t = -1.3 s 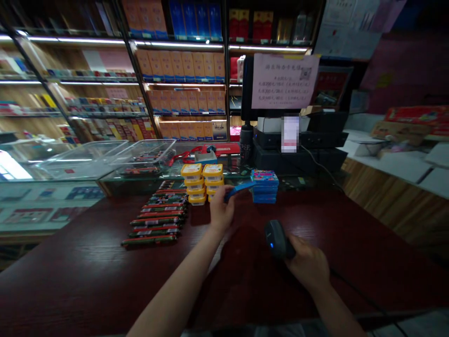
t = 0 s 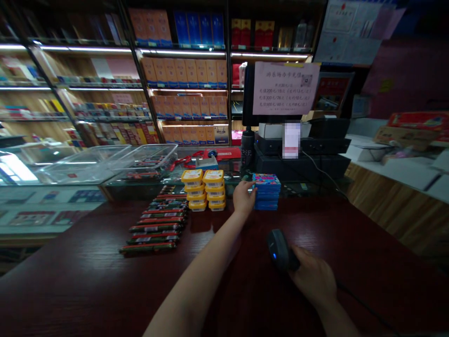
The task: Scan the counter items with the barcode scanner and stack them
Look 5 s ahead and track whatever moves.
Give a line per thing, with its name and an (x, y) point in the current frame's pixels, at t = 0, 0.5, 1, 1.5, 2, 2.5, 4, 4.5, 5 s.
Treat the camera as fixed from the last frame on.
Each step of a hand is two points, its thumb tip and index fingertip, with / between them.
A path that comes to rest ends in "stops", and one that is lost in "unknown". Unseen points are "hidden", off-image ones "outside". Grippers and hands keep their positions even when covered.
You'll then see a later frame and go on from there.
black barcode scanner: (281, 251) (280, 255) (280, 255) (267, 256) (262, 264) (265, 259) (283, 246) stops
small yellow-lidded tub: (214, 176) (213, 178) (214, 182) (209, 223) (209, 223) (208, 224) (271, 211) (271, 216) (271, 216)
left hand: (255, 189)/(258, 184) (205, 185)/(210, 178) (207, 191)/(209, 189) (203, 228)/(205, 228) (203, 229)/(205, 227) (203, 229)/(204, 226) (264, 218)/(268, 213) (215, 197)/(217, 188) (208, 203)/(213, 198)
right hand: (294, 260)/(287, 251) (293, 264)/(285, 254) (292, 265)/(286, 253) (266, 275)/(265, 258) (258, 286)/(256, 270) (266, 278)/(262, 261) (290, 256)/(288, 244) (291, 258)/(289, 247) (290, 258)/(289, 248)

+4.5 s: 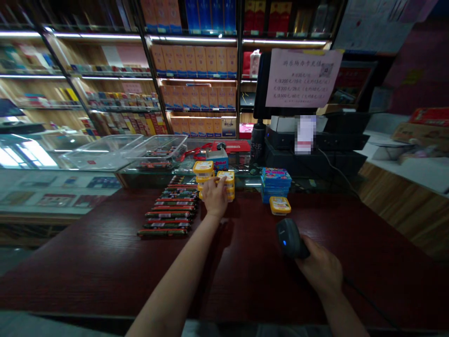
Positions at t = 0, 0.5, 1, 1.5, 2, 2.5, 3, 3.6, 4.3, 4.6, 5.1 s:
black barcode scanner: (291, 239) (291, 239) (271, 248) (273, 249) (284, 248) (288, 247) (288, 245) (289, 247) (289, 247) (284, 248) (273, 255)
small yellow-lidded tub: (227, 177) (228, 186) (226, 213) (227, 213) (241, 211) (283, 197) (284, 200) stops
small yellow-lidded tub: (230, 189) (230, 189) (230, 189) (230, 189) (230, 189) (230, 189) (230, 189) (230, 189) (228, 191) (227, 209) (227, 213)
left hand: (226, 188)/(228, 179) (219, 193)/(224, 188) (220, 217)/(221, 215) (220, 218)/(221, 216) (233, 218)/(236, 216) (277, 208)/(277, 207) (278, 208)/(280, 207) (262, 203)/(265, 199) (219, 195)/(224, 193) (218, 213)/(222, 210) (219, 218)/(222, 214)
right hand: (299, 249)/(297, 239) (298, 249)/(297, 240) (268, 267)/(266, 251) (268, 268)/(267, 253) (297, 258)/(291, 250) (299, 256)/(295, 249) (299, 255)/(295, 247) (301, 257)/(295, 247) (299, 257)/(294, 247) (290, 262)/(286, 246) (267, 273)/(267, 259)

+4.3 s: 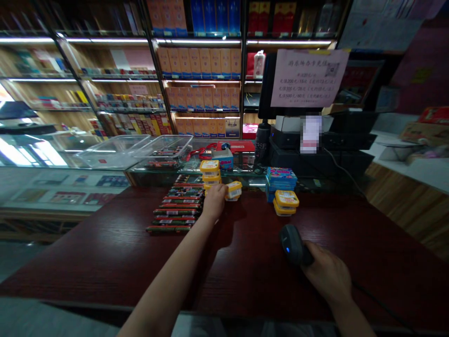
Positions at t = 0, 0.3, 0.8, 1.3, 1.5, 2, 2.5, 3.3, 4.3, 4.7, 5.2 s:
black barcode scanner: (295, 245) (290, 245) (279, 251) (284, 249) (291, 249) (293, 248) (294, 247) (294, 248) (276, 251) (276, 252) (282, 246)
small yellow-lidded tub: (234, 189) (233, 206) (233, 210) (234, 211) (243, 207) (290, 188) stops
small yellow-lidded tub: (232, 198) (232, 198) (232, 198) (232, 198) (232, 198) (232, 198) (232, 198) (232, 193) (232, 209) stops
left hand: (225, 193)/(229, 191) (224, 211)/(227, 208) (225, 215)/(227, 212) (226, 216)/(229, 213) (233, 214)/(237, 209) (279, 193)/(283, 191) (281, 197)/(286, 192) (226, 199)/(229, 199) (227, 214)/(228, 211) stops
right hand: (305, 255)/(300, 245) (296, 259)/(292, 244) (274, 268)/(273, 255) (295, 262)/(289, 252) (304, 258)/(296, 247) (306, 257)/(299, 246) (306, 256)/(300, 245) (306, 257)/(300, 246) (272, 269)/(270, 256) (272, 270)/(271, 256) (290, 258)/(287, 247)

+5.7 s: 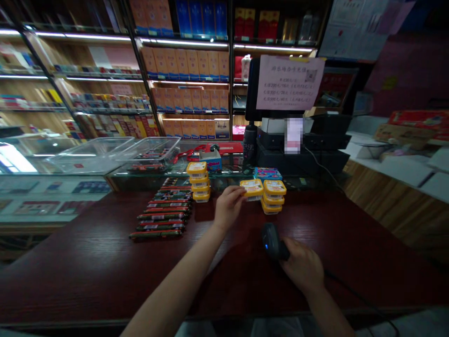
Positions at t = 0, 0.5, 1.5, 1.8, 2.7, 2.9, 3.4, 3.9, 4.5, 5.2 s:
black barcode scanner: (274, 242) (272, 242) (274, 244) (274, 244) (264, 247) (264, 246) (268, 247) (273, 247) stops
small yellow-lidded tub: (251, 189) (278, 178) stops
small yellow-lidded tub: (197, 168) (197, 168) (196, 170) (197, 170) (230, 210) (229, 209) (231, 210) (241, 212) (253, 207) (252, 210)
left hand: (244, 197)/(247, 192) (270, 183)/(275, 181) (187, 178)/(191, 171) (190, 174)/(194, 173) (225, 216)/(225, 214) (225, 216)/(224, 214) (226, 217)/(227, 215) (236, 220)/(237, 216) (250, 216)/(251, 211) (191, 186)/(195, 180)
right hand: (284, 251)/(280, 244) (285, 253)/(279, 243) (284, 254)/(280, 245) (284, 254)/(279, 245) (263, 261)/(261, 246) (262, 262)/(261, 246) (272, 261)/(269, 246) (284, 257)/(280, 246) stops

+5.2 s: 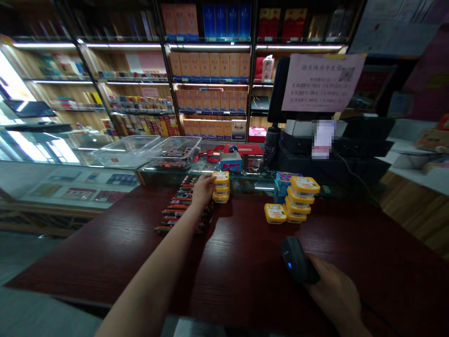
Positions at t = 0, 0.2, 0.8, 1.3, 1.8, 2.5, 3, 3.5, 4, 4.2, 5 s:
black barcode scanner: (298, 260) (298, 259) (298, 252) (285, 256) (292, 253) (295, 254) (295, 254) (295, 256) (295, 256) (295, 256) (283, 261)
small yellow-lidded tub: (221, 177) (222, 177) (244, 211) (245, 212) (248, 209) (278, 203) stops
small yellow-lidded tub: (221, 188) (221, 188) (221, 188) (221, 188) (221, 188) (221, 188) (221, 188) (221, 188) (222, 186) (223, 189) (239, 211)
left hand: (213, 185)/(217, 178) (214, 185)/(218, 180) (239, 214)/(239, 212) (240, 217)/(239, 214) (241, 217)/(242, 214) (271, 210)/(274, 208) (267, 217)/(269, 206) (240, 203)/(241, 199) (216, 191)/(219, 191) (216, 191)/(218, 190) (232, 218)/(233, 215)
right hand: (309, 271)/(304, 258) (309, 271)/(303, 258) (297, 269)/(295, 254) (284, 274)/(281, 257) (302, 266)/(298, 257) (306, 266)/(303, 255) (306, 265)/(302, 255) (307, 266)/(302, 257) (305, 267)/(301, 257) (305, 267)/(301, 257) (283, 278)/(280, 260)

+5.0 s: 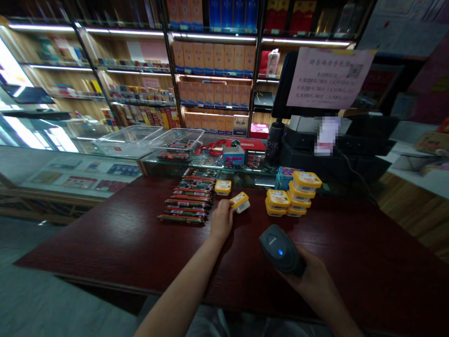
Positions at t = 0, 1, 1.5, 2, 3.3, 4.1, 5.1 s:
black barcode scanner: (282, 250) (288, 249) (289, 250) (289, 250) (288, 251) (275, 256) (271, 253)
small yellow-lidded tub: (278, 198) (278, 198) (278, 198) (277, 200) (277, 208) stops
small yellow-lidded tub: (241, 202) (266, 186) (282, 189) (280, 189) (280, 196) stops
small yellow-lidded tub: (223, 187) (223, 187) (223, 187) (223, 187) (224, 186) (232, 205) (230, 205)
left hand: (233, 209)/(234, 206) (256, 195)/(259, 192) (272, 194)/(277, 192) (277, 218)/(273, 192) (217, 188)/(219, 189) (225, 209)/(226, 207) (223, 208)/(224, 207)
right hand: (281, 265)/(279, 249) (299, 258)/(294, 248) (300, 259)/(294, 247) (301, 260)/(295, 247) (301, 261)/(293, 250) (282, 272)/(276, 254) (284, 262)/(277, 252)

